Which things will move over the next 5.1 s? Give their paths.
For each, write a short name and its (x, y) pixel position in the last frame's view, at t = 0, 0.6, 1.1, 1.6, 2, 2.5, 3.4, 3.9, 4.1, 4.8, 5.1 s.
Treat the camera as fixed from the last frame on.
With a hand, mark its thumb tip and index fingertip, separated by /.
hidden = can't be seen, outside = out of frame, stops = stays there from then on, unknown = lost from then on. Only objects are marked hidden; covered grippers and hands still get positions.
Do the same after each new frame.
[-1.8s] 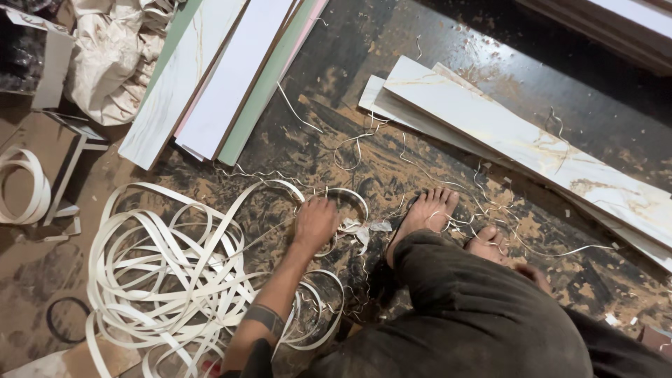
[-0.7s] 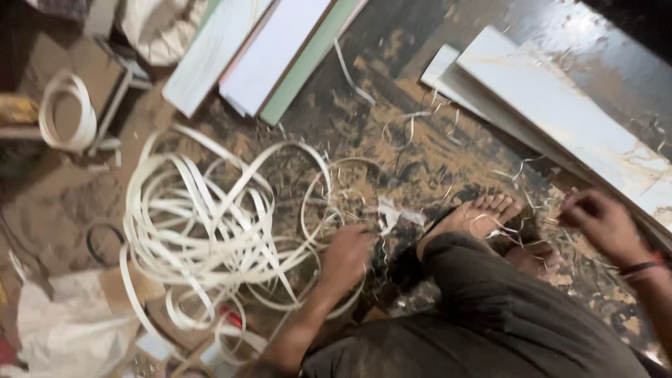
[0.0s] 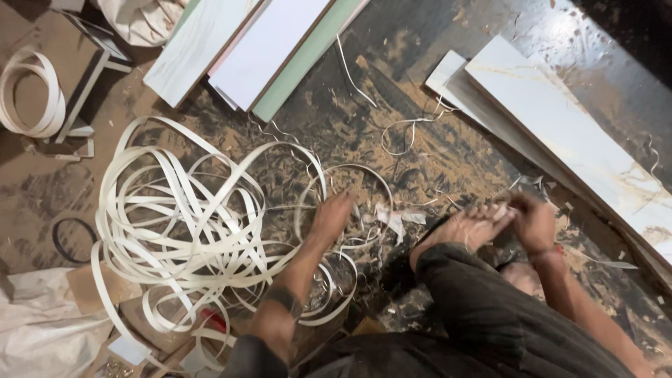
white edge banding strip: (194, 231) (197, 217) (188, 214) (179, 218) (179, 218) (179, 218) (263, 162) (312, 156) (326, 160) (348, 183) (356, 189)
long marble-patterned board: (578, 147) (578, 147) (578, 147) (578, 147) (578, 147) (578, 147) (578, 147) (581, 161) (550, 177) (517, 209) (528, 205)
bunch of thin white trimming scraps: (410, 184) (377, 138) (394, 175) (393, 164) (401, 171) (482, 153) hidden hidden hidden hidden hidden
left hand: (347, 203)/(356, 192) (357, 216)/(361, 211) (386, 247)/(396, 239) (362, 171)/(359, 140) (367, 192)/(361, 181) (462, 173)/(463, 154) (373, 219)/(380, 216) (439, 159)/(452, 153) (447, 198)/(456, 190) (515, 217)/(519, 212) (519, 233)/(522, 220)
right hand: (507, 199)/(506, 190) (403, 169)/(396, 127) (435, 178)/(429, 176) (427, 196)/(424, 172) (424, 200)/(421, 193) (435, 191)/(435, 123) (610, 270)/(619, 255) (606, 199)/(646, 153) (577, 212)/(597, 180) (531, 236)/(541, 214) (544, 235)/(556, 211)

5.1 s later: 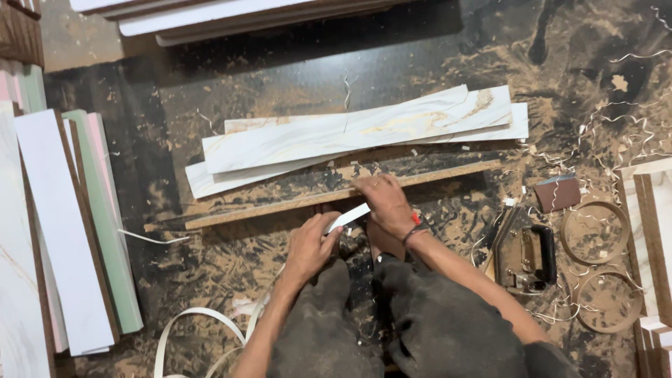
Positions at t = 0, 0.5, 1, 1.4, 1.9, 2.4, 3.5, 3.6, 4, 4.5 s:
white edge banding strip: (226, 320) (323, 214) (281, 210) (260, 210) (282, 207) (280, 206) (272, 206) stops
long marble-patterned board: (344, 194) (344, 195) (332, 200) (299, 205) (284, 209) (307, 202) (291, 205) stops
black power cord with connector: hidden hidden hidden hidden hidden (565, 366) (579, 336) (576, 335) (536, 293) (536, 293)
left hand: (341, 227)/(338, 216) (313, 226)/(313, 216) (191, 224)/(185, 217) (363, 200)/(367, 184) (359, 201)/(367, 190) (354, 195)/(359, 188) (361, 196)/(368, 187) stops
right hand: (369, 202)/(353, 185) (418, 190)/(410, 184) (490, 175)/(486, 166) (444, 183)/(436, 172) (467, 221)/(467, 212) outside/(564, 375) (536, 308)/(559, 304) (530, 305)/(554, 301) (515, 307)/(533, 310) (470, 344)/(465, 358)

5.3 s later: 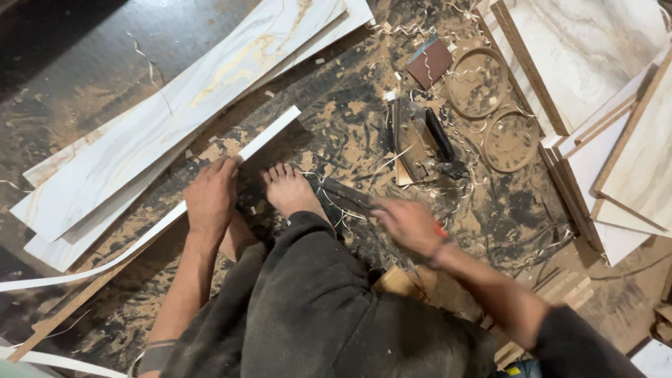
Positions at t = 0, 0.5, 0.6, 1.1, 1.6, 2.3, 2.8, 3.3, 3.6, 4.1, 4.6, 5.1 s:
white edge banding strip: (142, 239) (136, 243) (135, 245) (143, 237) (146, 237) (138, 249) (136, 248) (132, 252) (126, 258) (129, 260) (127, 261) (115, 264)
long marble-patterned board: (163, 226) (162, 226) (161, 226) (159, 228) (177, 216) (185, 212) (187, 210) (180, 217) (175, 220) (180, 219) (179, 219) (173, 219)
clothes iron with black handle: (425, 142) (425, 142) (425, 142) (425, 142) (418, 138) (302, 99) (302, 100) (226, 149) (204, 164) (313, 89) (220, 158) (276, 114)
black power cord with connector: (362, 205) (362, 205) (362, 205) (362, 205) (362, 205) (268, 211) (259, 208) (228, 237) (251, 238) (292, 216) (237, 248) (265, 234)
left hand: (235, 173)/(237, 161) (233, 174)/(238, 160) (233, 174)/(238, 161) (236, 173)/(240, 160) (259, 171)/(258, 151) (262, 161)/(263, 144) (262, 160)/(265, 147) (226, 187)/(228, 175) (205, 210)/(199, 192) (210, 198)/(203, 191) (209, 198)/(202, 189) (210, 193)/(198, 183)
right hand: (376, 212)/(373, 201) (309, 167)/(314, 167) (329, 136)/(338, 134) (457, 33)/(471, 19) (423, 115)/(423, 119) (313, 68)/(327, 62) (314, 63)/(328, 55) (237, 125)/(254, 119) (213, 149)/(221, 129) (329, 50)/(339, 37) (232, 136)/(247, 125) (289, 88)/(297, 73)

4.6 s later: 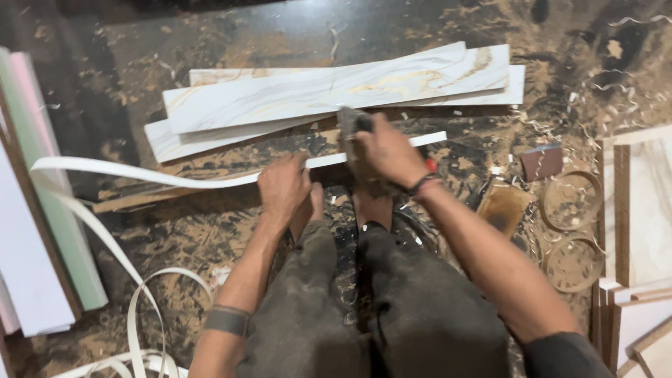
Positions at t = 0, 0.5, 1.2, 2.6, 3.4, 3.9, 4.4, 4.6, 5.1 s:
white edge banding strip: (215, 184) (216, 181) (199, 168) (207, 171) (217, 170) (231, 167) (200, 180) (190, 184) (198, 183)
long marble-patterned board: (273, 173) (279, 171) (277, 171) (275, 171) (306, 167) (319, 163) (329, 162) stops
clothes iron with black handle: (359, 145) (425, 136) (362, 151) (375, 147) (407, 141) (490, 129) (333, 155) (314, 157) (359, 153)
black power cord with connector: (420, 226) (447, 226) (412, 228) (421, 232) (433, 236) (462, 226) (405, 227) (393, 222) (412, 224)
left hand: (305, 170)/(304, 159) (320, 167)/(316, 154) (305, 171)/(299, 159) (305, 172)/(299, 160) (309, 171)/(313, 161) (332, 167)/(330, 157) (295, 173)/(288, 161) (284, 176)/(277, 166) (287, 175)/(280, 166)
right hand: (364, 132)/(375, 130) (431, 120)/(439, 112) (369, 136)/(380, 129) (385, 135)/(394, 130) (414, 128)/(417, 117) (503, 110)/(511, 101) (332, 142)/(348, 133) (310, 145)/(326, 134) (363, 140)/(377, 131)

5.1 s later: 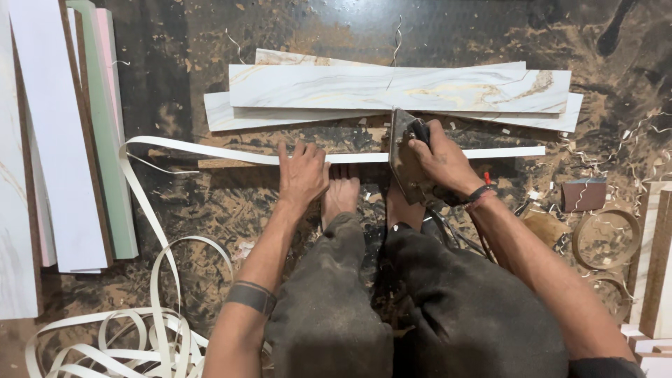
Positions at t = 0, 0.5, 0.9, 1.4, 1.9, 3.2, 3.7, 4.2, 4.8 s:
white edge banding strip: (242, 156) (237, 155) (248, 157) (251, 158) (238, 156) (271, 157) (271, 160) (276, 165) (274, 166)
long marble-patterned board: (373, 158) (371, 157) (356, 158) (360, 157) (365, 158) (372, 158) stops
clothes iron with black handle: (410, 152) (368, 151) (519, 148) (480, 149) (378, 153) (545, 238) stops
black power cord with connector: (452, 231) (453, 230) (498, 233) (511, 230) (464, 225) hidden hidden (535, 169) (535, 169)
left hand: (327, 163)/(321, 154) (324, 163)/(317, 154) (324, 163)/(317, 156) (323, 162)/(316, 156) (322, 164)/(314, 156) (367, 165)/(366, 153) (370, 166)/(368, 155) (366, 171)/(356, 159) (367, 172)/(356, 161)
right hand: (411, 141)/(425, 135) (367, 147)/(380, 136) (529, 133)/(539, 121) (484, 135)/(492, 125) (374, 145)/(389, 137) (421, 173)/(430, 152) (399, 164)/(403, 154) (401, 146)/(416, 156) (414, 142)/(417, 140)

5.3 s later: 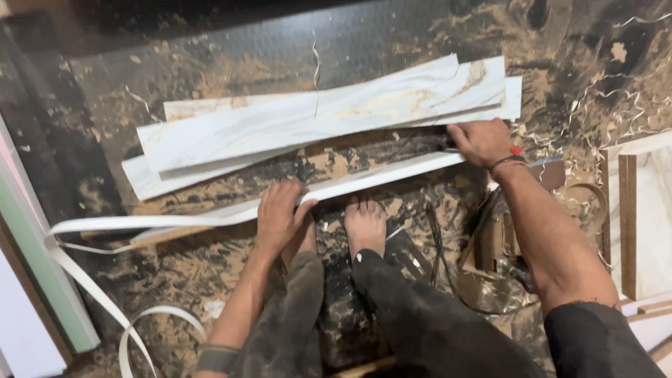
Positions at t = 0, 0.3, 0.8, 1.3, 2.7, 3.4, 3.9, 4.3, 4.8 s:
white edge banding strip: (220, 220) (224, 219) (218, 220) (223, 217) (219, 218) (218, 221) (190, 212) (217, 220) (229, 218)
long marble-patterned board: (315, 192) (317, 192) (313, 192) (311, 190) (309, 191) (313, 193) (335, 183) (425, 158) (428, 158)
left hand: (316, 202)/(304, 191) (315, 202)/(303, 192) (314, 202)/(300, 194) (315, 198)/(301, 190) (315, 198)/(301, 190) (318, 201)/(307, 187) (275, 206)/(275, 191) (293, 202)/(289, 189) (302, 198)/(297, 185)
right hand: (438, 125)/(446, 134) (365, 164)/(375, 158) (412, 152)/(415, 134) (499, 112)/(488, 118) (494, 139)/(491, 145) (321, 177)/(328, 166) (367, 171)/(360, 169) (506, 145)/(503, 131) (533, 192)/(515, 209)

